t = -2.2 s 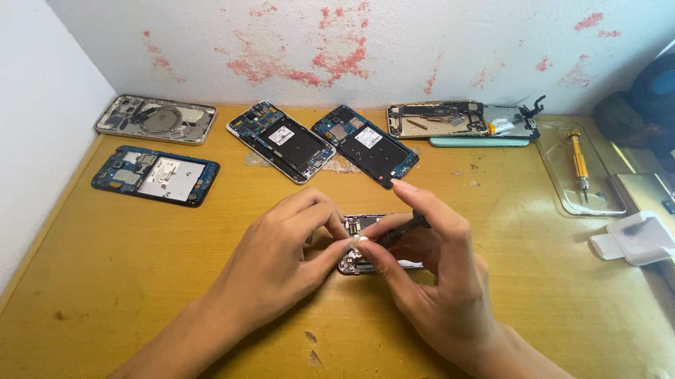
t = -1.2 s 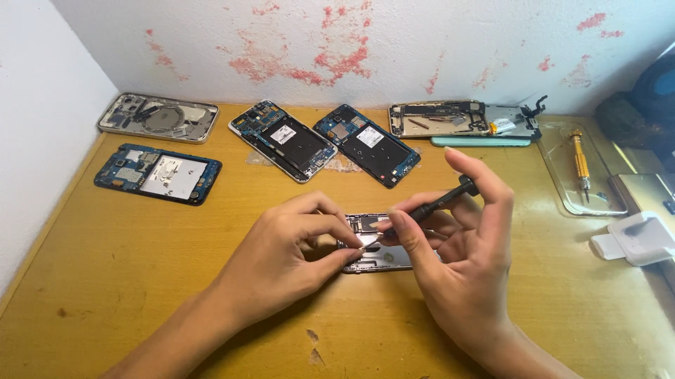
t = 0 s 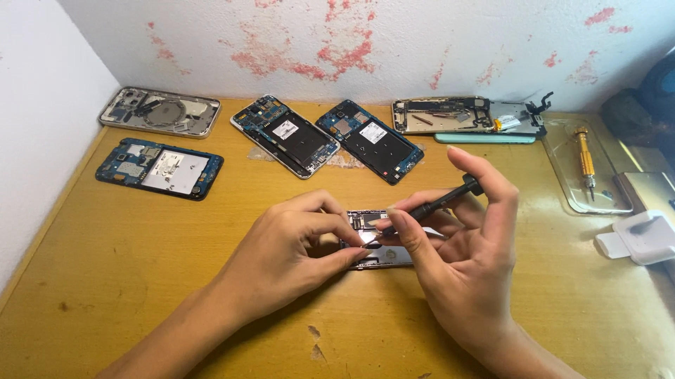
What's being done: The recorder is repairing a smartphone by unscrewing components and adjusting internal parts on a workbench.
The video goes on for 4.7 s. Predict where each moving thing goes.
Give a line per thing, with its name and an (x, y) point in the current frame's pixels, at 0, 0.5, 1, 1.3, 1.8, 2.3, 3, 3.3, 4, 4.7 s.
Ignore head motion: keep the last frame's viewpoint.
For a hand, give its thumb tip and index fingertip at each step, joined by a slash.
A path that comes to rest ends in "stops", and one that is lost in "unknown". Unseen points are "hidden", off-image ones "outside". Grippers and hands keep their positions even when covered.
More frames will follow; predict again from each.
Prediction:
black precision screwdriver: (427, 210) (427, 210) (427, 209) (426, 210) (402, 228) (367, 236) (375, 238) (393, 227) (408, 212) (406, 215)
left hand: (360, 255)/(357, 245) (360, 254)/(355, 245) (359, 254)/(355, 245) (359, 254)/(356, 245) (348, 237)/(344, 229) (344, 240)/(345, 224) (348, 237)/(339, 230) stops
right hand: (400, 218)/(457, 154) (399, 220)/(454, 155) (399, 218)/(455, 155) (400, 220)/(455, 156) (375, 245)/(421, 179) (355, 254)/(364, 194) (352, 248)/(372, 201) (365, 246)/(400, 188) (383, 228)/(437, 161) (378, 234)/(428, 170)

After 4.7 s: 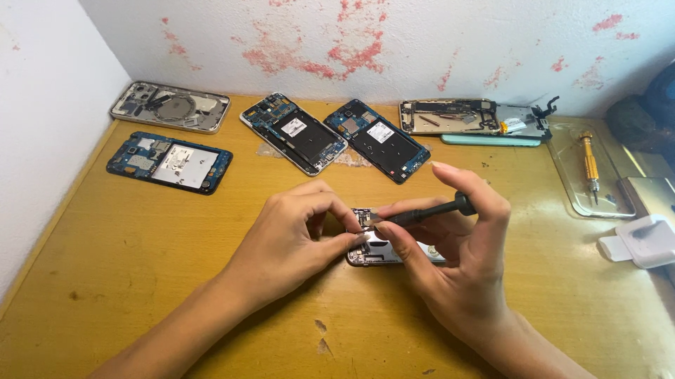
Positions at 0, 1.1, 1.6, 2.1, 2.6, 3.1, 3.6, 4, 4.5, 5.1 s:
black precision screwdriver: (418, 215) (403, 224) (385, 222) (388, 221) (529, 147) (551, 144) (454, 188) (435, 206) stops
left hand: (359, 241)/(350, 230) (354, 231)/(350, 202) (354, 231)/(352, 206) (355, 231)/(352, 210) (356, 235)/(352, 210) (369, 259)/(360, 209) (372, 247)/(353, 215) (373, 245)/(353, 230) (367, 244)/(355, 232) (366, 244)/(356, 233)
right hand: (389, 232)/(442, 171) (377, 236)/(414, 179) (362, 233)/(377, 185) (363, 233)/(384, 188) (498, 150)/(548, 99) (529, 140)/(573, 96) (437, 185)/(481, 143) (417, 210)/(458, 173) stops

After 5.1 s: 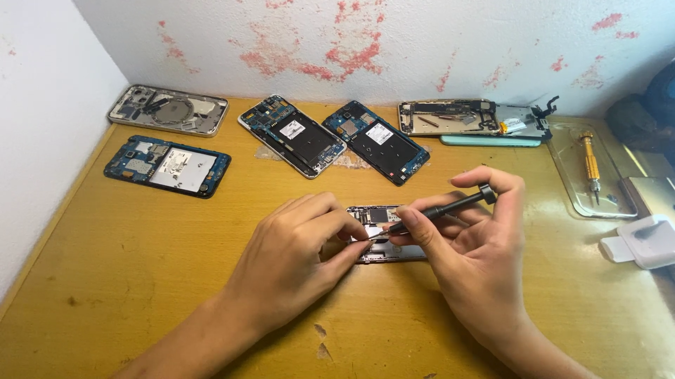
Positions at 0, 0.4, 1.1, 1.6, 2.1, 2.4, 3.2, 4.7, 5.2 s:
black precision screwdriver: (432, 214) (432, 216) (418, 226) (415, 225) (413, 224) (379, 234) (420, 215) (439, 210) (437, 211)
left hand: (363, 251)/(353, 240) (379, 278)/(361, 214) (371, 274)/(356, 219) (373, 274)/(356, 218) (374, 272)/(356, 221) (374, 271)/(359, 218) (373, 272)/(355, 216) (378, 273)/(367, 247) (376, 267)/(364, 252)
right hand: (413, 219)/(458, 181) (410, 223)/(455, 182) (389, 240)/(428, 191) (385, 234)/(427, 189) (381, 235)/(422, 190) (376, 232)/(379, 168) (395, 225)/(437, 155) (422, 208)/(455, 162) (419, 211)/(450, 165)

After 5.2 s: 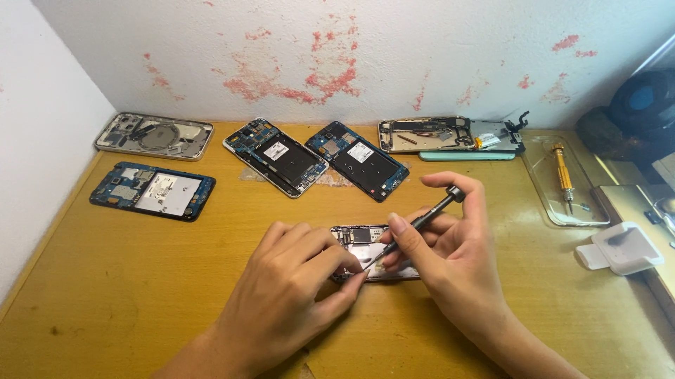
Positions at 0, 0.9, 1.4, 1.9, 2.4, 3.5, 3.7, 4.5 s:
black precision screwdriver: (416, 226) (417, 225) (417, 227) (416, 227) (416, 228) (417, 228) (419, 225) (442, 198)
left hand: (358, 284)/(346, 269) (358, 281)/(345, 270) (357, 281)/(345, 270) (358, 280)/(344, 271) (356, 278)/(344, 272) (359, 282)/(343, 265) (360, 288)/(346, 255) (366, 292)/(343, 230)
right hand: (398, 226)/(426, 181) (397, 228)/(430, 182) (394, 233)/(429, 184) (392, 233)/(430, 185) (392, 234)/(428, 185) (394, 231)/(430, 184) (397, 228)/(435, 183) (417, 198)/(453, 161)

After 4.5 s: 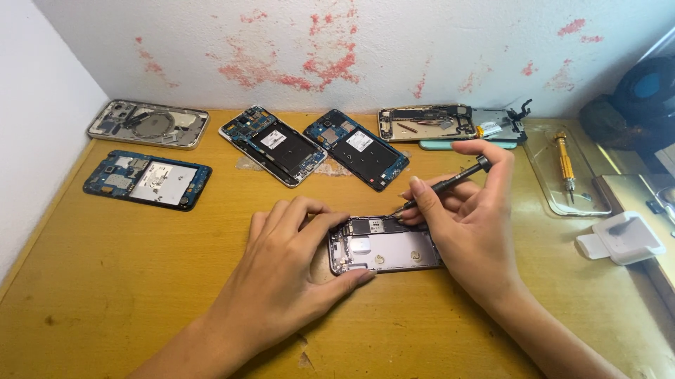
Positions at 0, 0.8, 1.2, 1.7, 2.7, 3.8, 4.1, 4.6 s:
black precision screwdriver: (443, 186) (436, 194) (417, 211) (415, 215) (417, 219) (412, 225) stops
left hand: (365, 281)/(342, 219) (363, 279)/(347, 231) (356, 268)/(350, 246) (351, 266)/(346, 252) stops
right hand: (418, 187)/(455, 149) (410, 196)/(451, 153) (396, 215)/(434, 166) (391, 220)/(429, 170) (389, 226)/(433, 176) (383, 238)/(427, 190) stops

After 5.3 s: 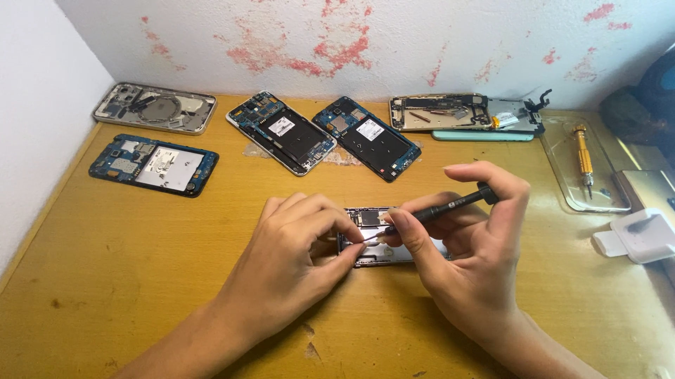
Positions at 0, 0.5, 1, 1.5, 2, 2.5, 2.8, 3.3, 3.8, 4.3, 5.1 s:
black precision screwdriver: (429, 214) (428, 213) (450, 187) (441, 190) (420, 185) (419, 179) (420, 184) (558, 133) (554, 135) (428, 200) (422, 203)
left hand: (358, 255)/(354, 245) (360, 256)/(355, 240) (379, 281)/(354, 214) (375, 279)/(355, 213) (374, 278)/(354, 212) (370, 277)/(354, 212) (371, 277)/(355, 210) (365, 274)/(351, 207) (356, 269)/(337, 209) (363, 257)/(354, 231) (356, 249)/(352, 240)
right hand: (400, 219)/(453, 173) (401, 219)/(451, 172) (417, 192)/(473, 139) (411, 196)/(450, 146) (395, 196)/(410, 149) (395, 193)/(402, 143) (393, 202)/(409, 144) (530, 129)/(590, 102) (526, 127)/(580, 103) (411, 202)/(442, 164) (404, 210)/(439, 168)

